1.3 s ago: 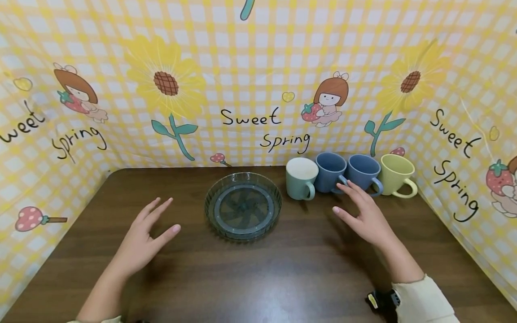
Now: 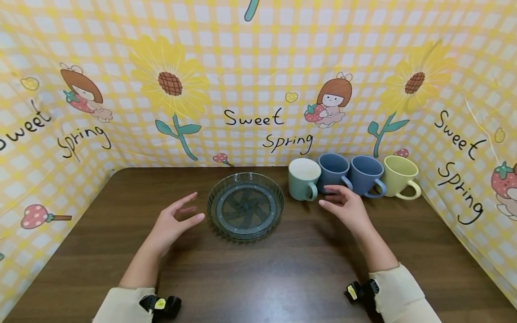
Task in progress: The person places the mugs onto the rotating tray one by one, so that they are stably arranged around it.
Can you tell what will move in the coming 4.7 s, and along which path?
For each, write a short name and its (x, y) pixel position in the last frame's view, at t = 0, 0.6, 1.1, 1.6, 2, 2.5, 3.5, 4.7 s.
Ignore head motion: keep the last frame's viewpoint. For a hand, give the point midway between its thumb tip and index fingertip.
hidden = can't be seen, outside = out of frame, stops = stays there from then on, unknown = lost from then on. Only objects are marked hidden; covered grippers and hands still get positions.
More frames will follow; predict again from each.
teal mug with white inside: (304, 179) (304, 179) (304, 179) (304, 179) (303, 176) (297, 174) (287, 174) (273, 170)
left hand: (193, 203) (197, 203) (198, 204) (202, 206) stops
right hand: (312, 193) (306, 193) (303, 193) (304, 192) (303, 190) (300, 189) (293, 190) (284, 183)

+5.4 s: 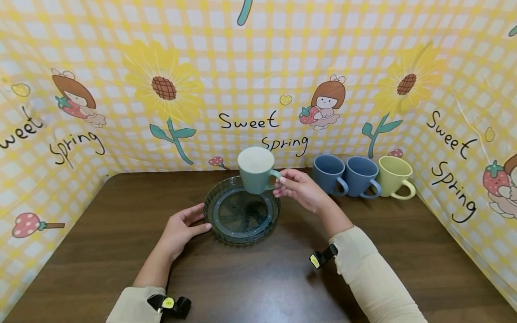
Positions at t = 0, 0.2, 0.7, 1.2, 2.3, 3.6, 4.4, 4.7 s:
teal mug with white inside: (256, 170) (252, 171) (248, 174) (249, 176) (248, 178) (240, 179) stops
left hand: (199, 213) (199, 213) (199, 213) (200, 212) (200, 212) (200, 198) (200, 203) (200, 205)
right hand: (269, 179) (267, 179) (263, 178) (263, 178) (265, 176) (271, 180) (277, 183) (281, 185)

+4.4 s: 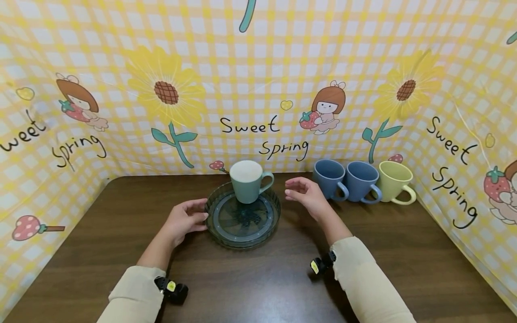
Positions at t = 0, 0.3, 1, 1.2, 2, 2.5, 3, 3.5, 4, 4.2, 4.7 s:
right hand: (277, 187) (282, 189) (289, 194) (292, 196) (304, 198) (314, 197) (326, 195) (335, 194) stops

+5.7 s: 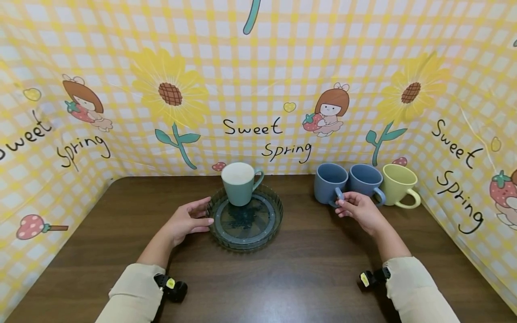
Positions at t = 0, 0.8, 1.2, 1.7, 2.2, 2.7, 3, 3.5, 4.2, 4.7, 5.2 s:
blue mug: (330, 184) (324, 188) (321, 189) (315, 189) (309, 188) (300, 183) (293, 184) (282, 181) (268, 184) (264, 190) (264, 189)
right hand: (328, 200) (325, 204) (322, 205) (317, 206) (311, 205) (305, 201) (299, 201) (288, 198) (275, 200) stops

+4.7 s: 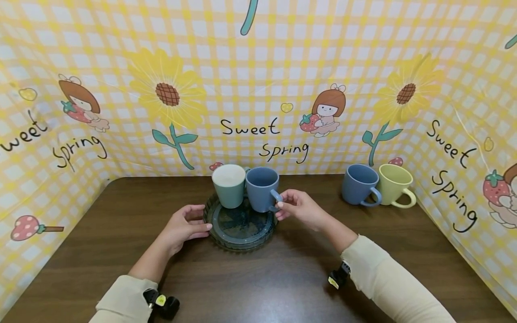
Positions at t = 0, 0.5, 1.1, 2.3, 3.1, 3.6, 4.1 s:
left hand: (200, 214) (201, 216) (202, 215) (199, 203) (199, 206) (199, 209) (199, 212)
right hand: (269, 203) (270, 203) (270, 200) (278, 202) (290, 202) (298, 202) (308, 203)

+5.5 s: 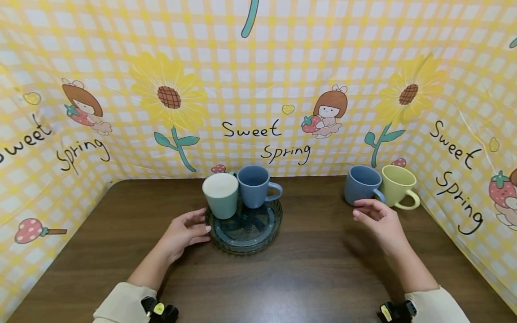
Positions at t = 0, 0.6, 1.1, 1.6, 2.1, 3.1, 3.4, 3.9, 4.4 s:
blue mug: (363, 186) (363, 186) (363, 186) (363, 186) (363, 186) (361, 188) (357, 188) (350, 189) (340, 191)
right hand: (344, 207) (361, 208) (372, 207) (372, 203) (369, 197) (359, 203) (357, 203) (351, 205) (344, 207)

